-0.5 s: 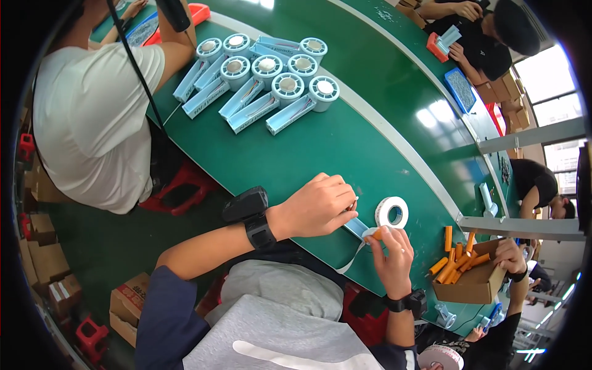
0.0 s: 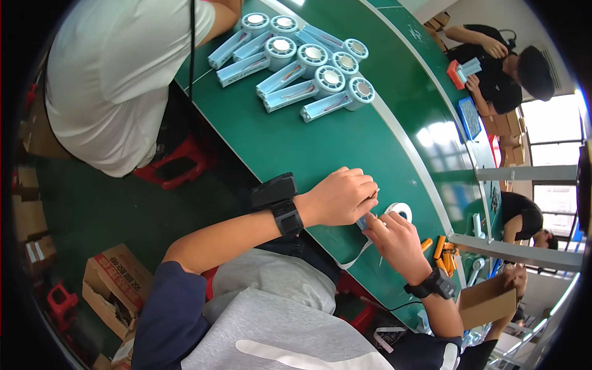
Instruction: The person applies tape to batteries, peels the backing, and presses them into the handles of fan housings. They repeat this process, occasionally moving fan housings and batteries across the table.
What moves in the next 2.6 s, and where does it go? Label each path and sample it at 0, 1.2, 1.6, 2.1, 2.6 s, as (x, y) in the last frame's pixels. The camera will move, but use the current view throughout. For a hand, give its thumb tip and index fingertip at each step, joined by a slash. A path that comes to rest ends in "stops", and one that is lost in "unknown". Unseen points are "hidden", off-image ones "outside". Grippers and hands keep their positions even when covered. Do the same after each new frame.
light blue fan housing: (362, 222) (361, 234) (355, 238) (347, 230) (338, 227)
orange battery: hidden (366, 237) (357, 238) (355, 231) hidden
left hand: (374, 202)/(367, 201) (363, 235)/(354, 219) (354, 233)/(349, 221) (358, 229)/(350, 215) (334, 235)/(336, 228)
right hand: (369, 232)/(371, 219) (371, 240)/(367, 234) (362, 239)/(357, 236) (361, 238)/(356, 233) (342, 237)/(346, 226)

